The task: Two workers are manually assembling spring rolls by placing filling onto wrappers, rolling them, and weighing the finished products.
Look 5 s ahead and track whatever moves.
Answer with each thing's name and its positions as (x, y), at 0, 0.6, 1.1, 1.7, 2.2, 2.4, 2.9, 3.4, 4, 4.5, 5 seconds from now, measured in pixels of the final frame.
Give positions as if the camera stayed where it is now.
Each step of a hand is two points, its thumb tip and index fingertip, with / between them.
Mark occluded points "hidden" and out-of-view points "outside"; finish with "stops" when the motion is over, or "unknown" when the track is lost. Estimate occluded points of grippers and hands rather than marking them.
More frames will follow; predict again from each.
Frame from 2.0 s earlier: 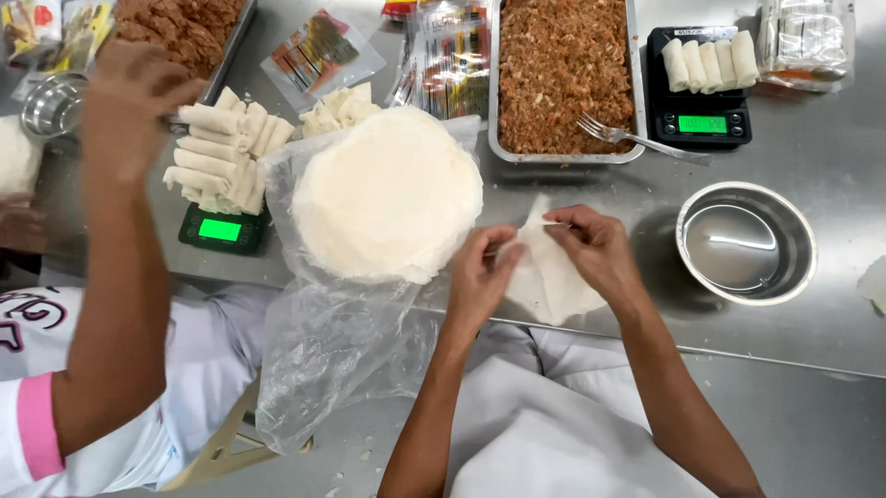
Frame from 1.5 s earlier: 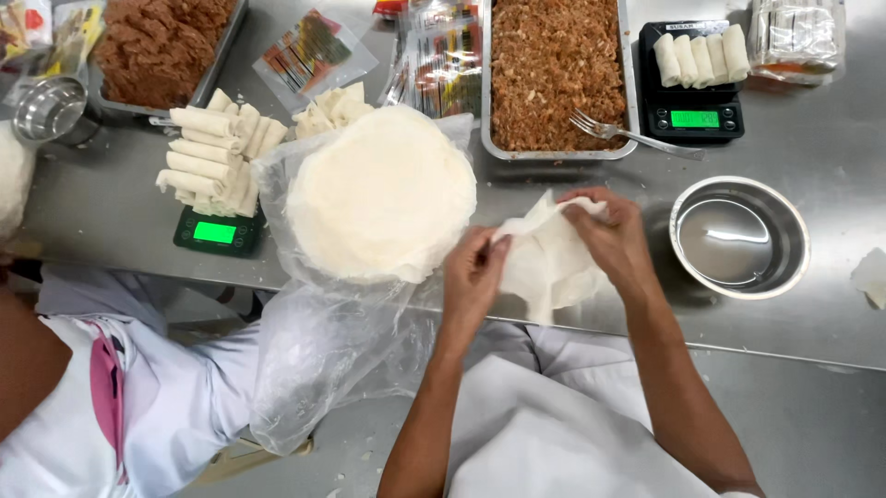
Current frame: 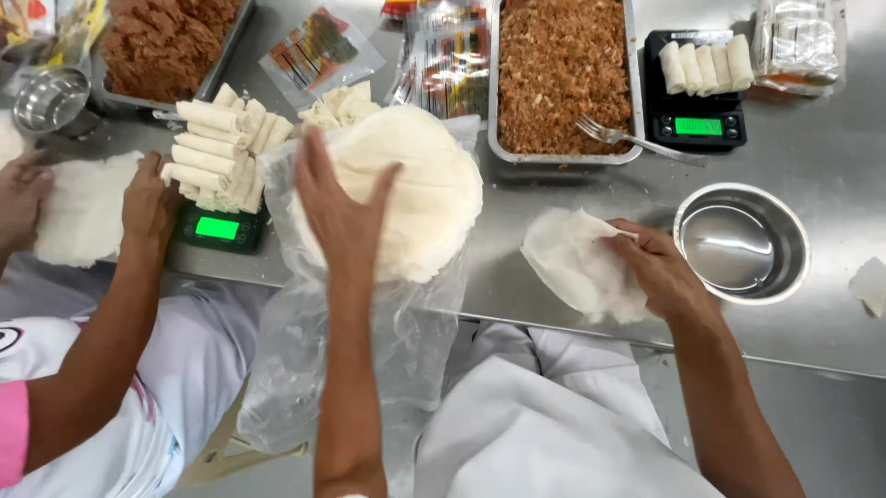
metal fork: (630, 138) (630, 138) (630, 138) (628, 88) (606, 156) (578, 251) (581, 277) (605, 148) (612, 138) stops
thin spring roll wrapper: (583, 263) (557, 311) (547, 235) (538, 243) (538, 243) (538, 243) (538, 243) (538, 243) (535, 242) (535, 227) (539, 220)
left hand: (399, 165)/(308, 126) (569, 278)/(584, 254) (548, 308)/(551, 277) (533, 289)/(518, 272) (540, 299)/(506, 250) (539, 298)/(503, 243) (546, 288)/(522, 244) (537, 319)/(537, 307) (534, 307)/(534, 308) (544, 281)/(534, 242) (555, 269)/(556, 256)
right hand: (603, 234)/(597, 229) (606, 298)/(603, 298) (613, 262)/(597, 251) (646, 96)/(627, 88) (629, 157)/(610, 155) (609, 263)/(580, 252) (609, 286)/(587, 275) (617, 157)/(607, 150) (589, 232)/(577, 227) (542, 273)/(537, 264) (587, 258)/(592, 251)

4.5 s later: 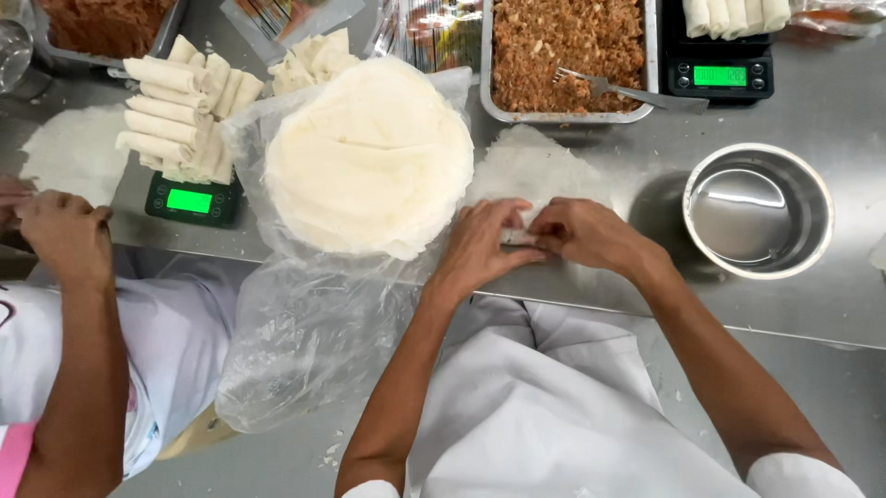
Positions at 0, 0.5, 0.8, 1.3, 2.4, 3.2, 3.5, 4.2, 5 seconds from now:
thin spring roll wrapper: (533, 194) (538, 186) (516, 188) (536, 225) (558, 233) (558, 215) (560, 210) (553, 201) (552, 156)
left hand: (542, 254)/(532, 212) (554, 240)/(555, 226) (476, 238)/(479, 228) (501, 264)/(508, 251) (574, 299)/(570, 260) (556, 255)/(559, 240) (559, 242)/(559, 232) (552, 221)/(557, 194) (549, 161)/(561, 122)
right hand: (540, 244)/(535, 234) (590, 228)/(595, 220) (561, 237)/(544, 226) (581, 274)/(562, 267) (580, 198)/(539, 178) (566, 251)/(563, 239) (572, 237)/(571, 227) (583, 232)/(557, 193) (559, 180)/(556, 134)

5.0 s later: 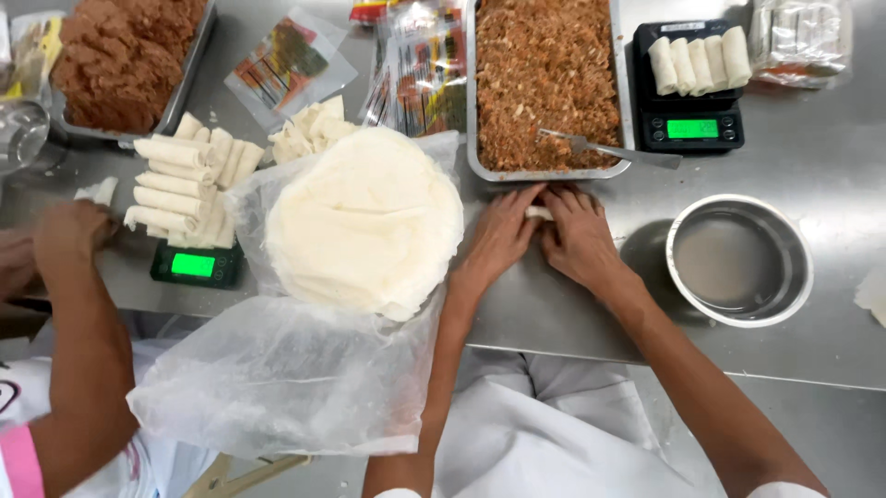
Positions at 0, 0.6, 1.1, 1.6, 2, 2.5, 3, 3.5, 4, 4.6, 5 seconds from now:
metal fork: (602, 148) (602, 148) (587, 150) (598, 166) (598, 166) (598, 166) (605, 165) (639, 240) (627, 161) stops
thin spring roll wrapper: (539, 212) (729, 39) (716, 67) stops
thin spring roll wrapper: (364, 221) (364, 221) (364, 224) (441, 282) (557, 207) (552, 291) (552, 290) (552, 290) (541, 271) (553, 268) (531, 269)
left hand: (535, 219)/(544, 183) (519, 223)/(517, 212) (405, 257)/(399, 254) (416, 238)/(435, 241) (513, 228)/(526, 193) (536, 326)/(537, 292) (538, 329)/(507, 279) (554, 358)/(557, 364) (545, 280)/(548, 272) (573, 324)/(578, 301) (495, 320)/(499, 305)
right hand: (547, 233)/(541, 191) (725, 56)/(746, 29) (563, 180)/(553, 171) (457, 320)/(452, 279) (617, 210)/(614, 191) (636, 161)/(640, 126) (643, 162)/(628, 160) (670, 234)/(642, 219) (558, 304)/(545, 294) (605, 309)/(613, 298) (577, 312)/(558, 301)

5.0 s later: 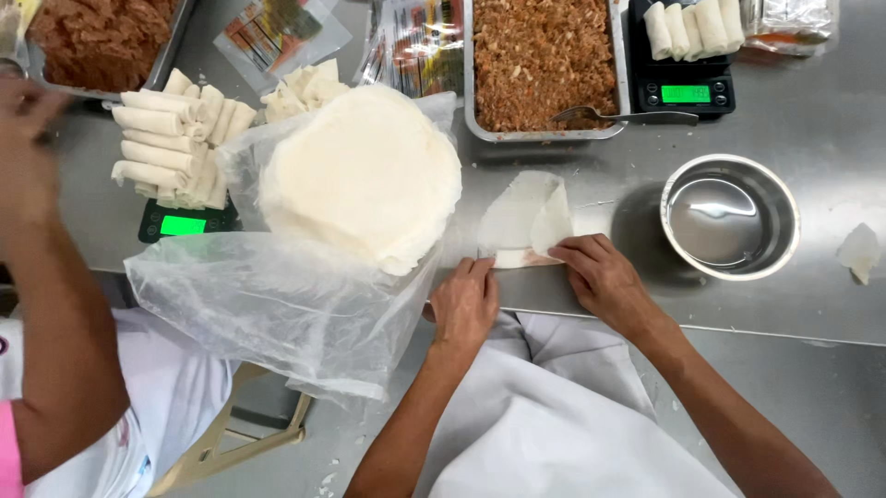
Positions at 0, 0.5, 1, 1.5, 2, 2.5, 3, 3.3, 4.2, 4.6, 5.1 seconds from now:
thin spring roll wrapper: (526, 224) (539, 243) (541, 247) (541, 242) (539, 233) (537, 222) (525, 205) (545, 195) (692, 28) stops
thin spring roll wrapper: hidden hidden hidden hidden hidden hidden hidden hidden (343, 182) (345, 175) (478, 265)
thin spring roll wrapper: hidden hidden hidden hidden hidden hidden hidden hidden hidden (339, 174) (474, 263)
left hand: (490, 277)/(493, 262) (545, 284)/(548, 260) (555, 302)/(558, 273) (538, 274)/(543, 272) (543, 249)/(537, 248) (532, 235)/(532, 227) (529, 226)/(531, 179) (536, 168)/(550, 159) (397, 326)/(408, 329) (352, 346)/(375, 311) (421, 326)/(338, 200)
right hand: (571, 267)/(552, 256) (715, 236)/(686, 199) (587, 211)/(549, 197) (562, 283)/(555, 263) (556, 260)/(550, 250) (555, 238)/(544, 225) (545, 233)/(533, 185) (545, 205)/(547, 168) (428, 172)/(424, 170) (389, 189)/(379, 177) (426, 201)/(425, 209)

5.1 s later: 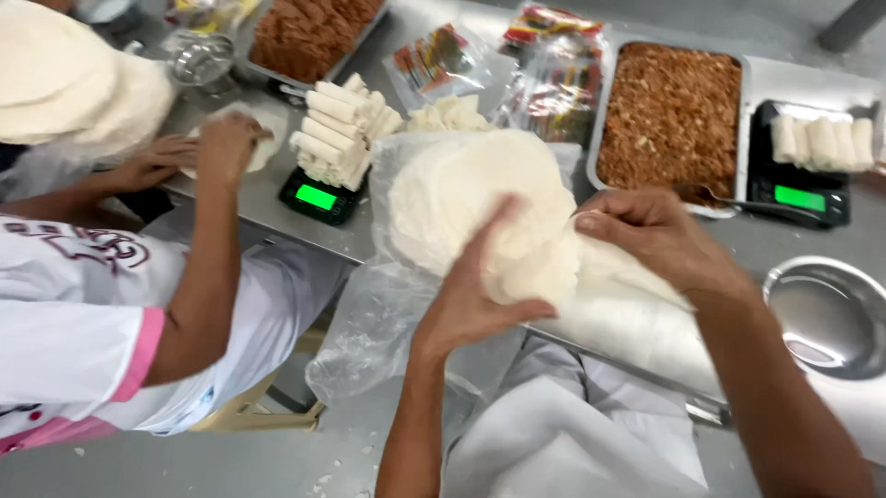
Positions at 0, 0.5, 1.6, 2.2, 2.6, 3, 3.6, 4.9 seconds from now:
thin spring roll wrapper: (609, 284) (665, 304) (676, 321) (656, 317) (646, 321) (639, 325) (638, 328) (654, 275)
thin spring roll wrapper: (606, 281) (660, 302) (643, 324) (628, 321) (628, 322) (627, 325) (628, 325) (492, 202)
left hand: (553, 319)/(509, 198) (562, 276)/(594, 290) (594, 318)/(592, 296) (611, 292)/(604, 278) (624, 311)/(618, 287) (631, 304)/(643, 287) (628, 305)/(643, 266) (538, 175)/(524, 151)
right hand: (580, 218)/(574, 225) (645, 326)/(632, 322) (654, 307)/(651, 305) (662, 306)/(654, 296) (655, 300)/(653, 284) (644, 303)/(649, 279) (656, 298)/(659, 282) (705, 286)/(701, 276)

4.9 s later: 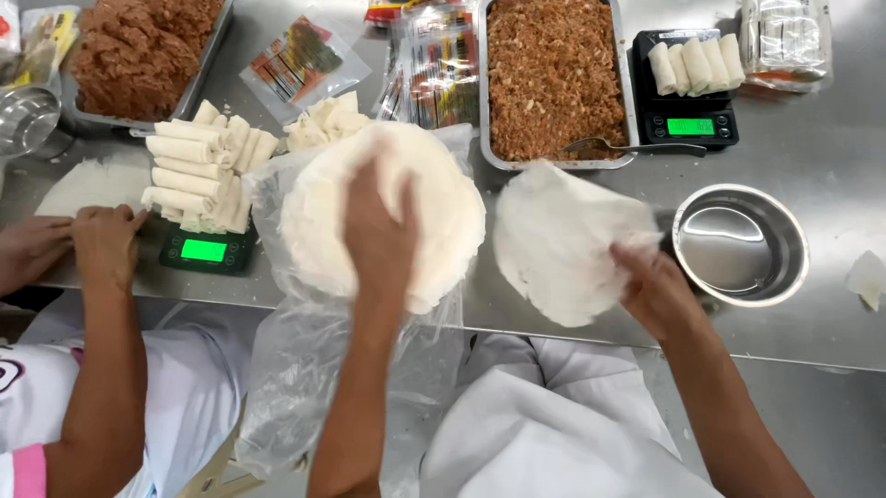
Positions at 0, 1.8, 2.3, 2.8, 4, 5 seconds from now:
metal fork: (631, 148) (623, 247) (643, 153) (653, 153) stops
thin spring roll wrapper: (570, 243) (556, 254) (556, 254) (553, 235) (564, 268) (564, 259)
left hand: (415, 181)/(395, 158) (198, 405)/(208, 370) (554, 320)/(557, 325) (560, 292)/(560, 269) (577, 317)/(576, 285) (567, 289)/(569, 286)
right hand: (617, 248)/(613, 234) (669, 261)/(649, 244) (650, 157)/(638, 149) (585, 287)/(581, 280) (718, 277)/(700, 252) (582, 297)/(576, 282)

